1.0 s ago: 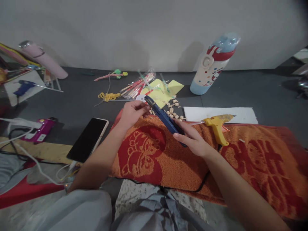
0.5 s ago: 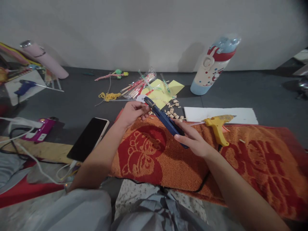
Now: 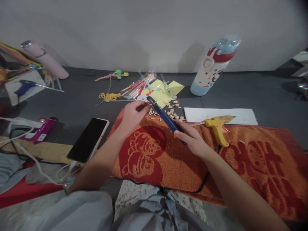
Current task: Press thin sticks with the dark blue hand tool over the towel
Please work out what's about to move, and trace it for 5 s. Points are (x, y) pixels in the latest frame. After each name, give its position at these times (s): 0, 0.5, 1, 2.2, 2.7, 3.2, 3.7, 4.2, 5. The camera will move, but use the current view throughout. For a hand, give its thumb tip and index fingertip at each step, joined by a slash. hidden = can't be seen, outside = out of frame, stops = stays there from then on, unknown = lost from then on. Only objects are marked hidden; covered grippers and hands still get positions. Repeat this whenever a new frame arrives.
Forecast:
left hand: (154, 105)/(148, 108) (174, 124)/(171, 121) (174, 124)/(166, 119) (158, 113)/(156, 117) (153, 111)/(153, 105) (150, 113)/(150, 108) (151, 109)/(151, 112) (151, 108)/(149, 111) (149, 108)/(148, 110)
right hand: (173, 130)/(168, 121) (169, 132)/(164, 118) (166, 131)/(160, 120) (173, 129)/(170, 117) (172, 138)/(166, 121) (175, 139)/(167, 124) (171, 137)/(169, 121) (173, 135)/(170, 120) (173, 131)/(168, 119)

